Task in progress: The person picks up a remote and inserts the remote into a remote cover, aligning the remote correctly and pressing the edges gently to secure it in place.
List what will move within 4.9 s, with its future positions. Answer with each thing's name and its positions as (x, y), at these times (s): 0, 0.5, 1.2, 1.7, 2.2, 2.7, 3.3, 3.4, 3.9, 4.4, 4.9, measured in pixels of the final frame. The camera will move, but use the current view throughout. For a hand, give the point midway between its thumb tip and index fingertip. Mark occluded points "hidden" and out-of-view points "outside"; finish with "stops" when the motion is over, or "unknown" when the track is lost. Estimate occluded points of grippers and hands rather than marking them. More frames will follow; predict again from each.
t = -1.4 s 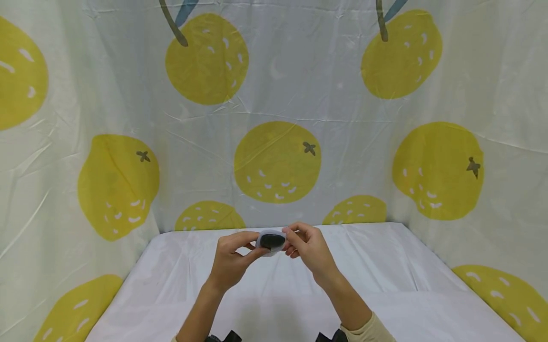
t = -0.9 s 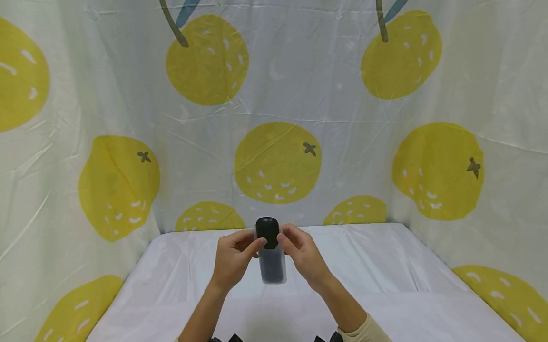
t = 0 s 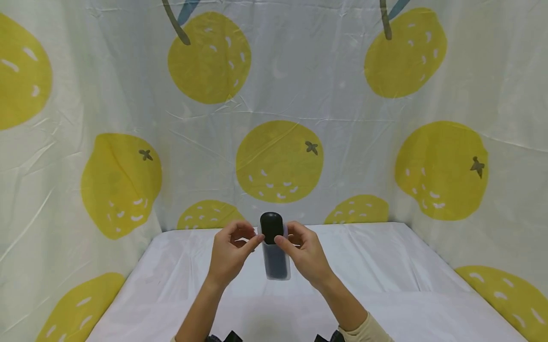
left hand: (264, 237) (265, 236) (260, 234) (268, 231) (270, 234) (269, 236) (269, 237) (269, 237) (270, 238) (273, 240) (276, 239)

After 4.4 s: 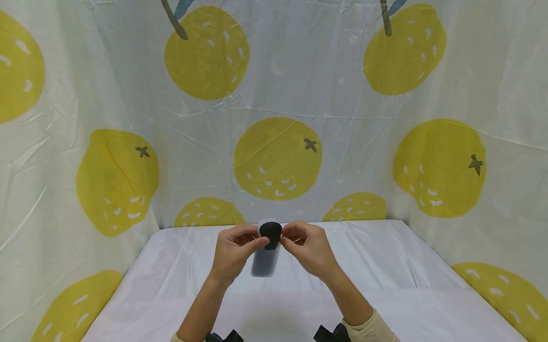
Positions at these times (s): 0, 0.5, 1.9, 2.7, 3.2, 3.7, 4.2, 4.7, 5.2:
black remote control: (267, 247) (271, 244) (269, 245) (270, 246) (272, 244) (270, 242) (269, 239) (266, 236) (270, 233)
translucent remote cover: (266, 252) (270, 249) (270, 251) (270, 250) (272, 248) (270, 245) (269, 242) (266, 235) (270, 230)
left hand: (272, 238) (276, 237) (271, 234) (272, 235) (265, 230) (262, 232) (262, 236) (261, 232) (265, 233)

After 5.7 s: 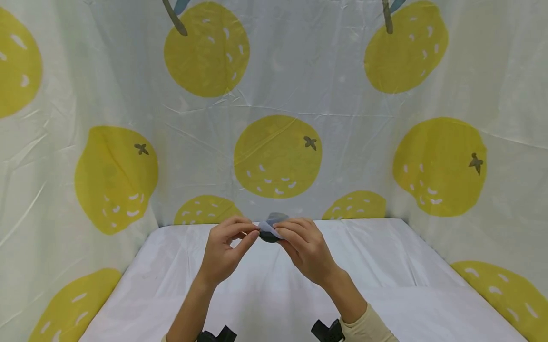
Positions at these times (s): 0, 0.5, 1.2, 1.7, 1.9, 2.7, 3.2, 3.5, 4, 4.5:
black remote control: (272, 230) (272, 231) (270, 237) (273, 231) (275, 230) (267, 238) (269, 242) (269, 241) (275, 235) (272, 236)
translucent remote cover: (272, 226) (272, 227) (269, 233) (272, 230) (274, 229) (267, 242) (269, 244) (269, 244) (276, 237) (272, 239)
left hand: (264, 235) (262, 234) (261, 242) (267, 234) (270, 233) (270, 232) (271, 235) stops
right hand: (280, 238) (281, 237) (279, 239) (282, 234) (282, 233) (290, 233) (286, 240) (286, 241) (294, 234) (287, 235)

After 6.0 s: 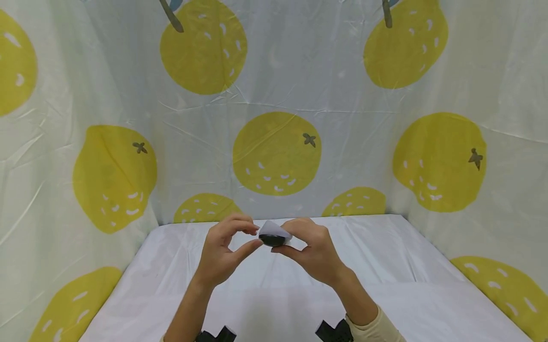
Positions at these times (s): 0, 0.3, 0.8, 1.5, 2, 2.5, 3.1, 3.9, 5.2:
right hand: (278, 248) (276, 248) (275, 248) (274, 247) (276, 242) (286, 236) (288, 242) (284, 236) (275, 243)

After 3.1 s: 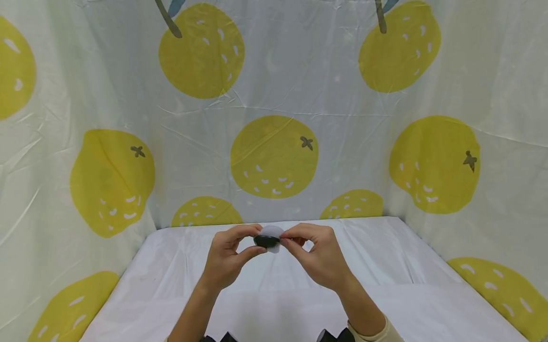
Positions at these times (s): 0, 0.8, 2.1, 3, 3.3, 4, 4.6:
left hand: (268, 245) (266, 236) (257, 239) (261, 237) (266, 236) (266, 240) (271, 239)
right hand: (285, 243) (281, 237) (272, 244) (275, 239) (276, 237) (284, 237) (287, 234)

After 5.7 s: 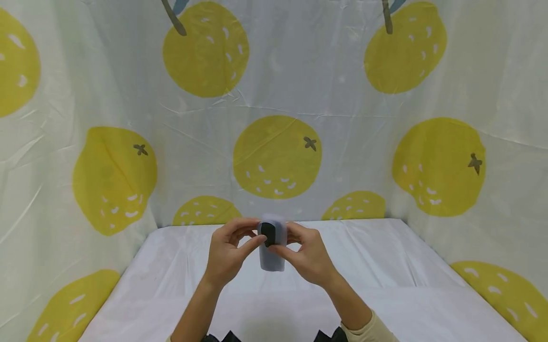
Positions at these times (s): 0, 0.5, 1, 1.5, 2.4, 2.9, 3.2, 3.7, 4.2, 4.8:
black remote control: (271, 243) (271, 243) (273, 244) (271, 249) (269, 240) (270, 227) (268, 220) (277, 225) (279, 226) (276, 235)
translucent remote cover: (272, 245) (271, 245) (273, 246) (271, 250) (269, 240) (270, 228) (269, 221) (277, 226) (279, 227) (276, 236)
left hand: (267, 234) (268, 232) (270, 232) (268, 235) (265, 234) (267, 232) (267, 233) (274, 237) (276, 239) (275, 242)
right hand: (275, 242) (275, 241) (278, 238) (278, 242) (278, 245) (280, 243) (288, 226) (285, 227) (286, 228) (284, 233)

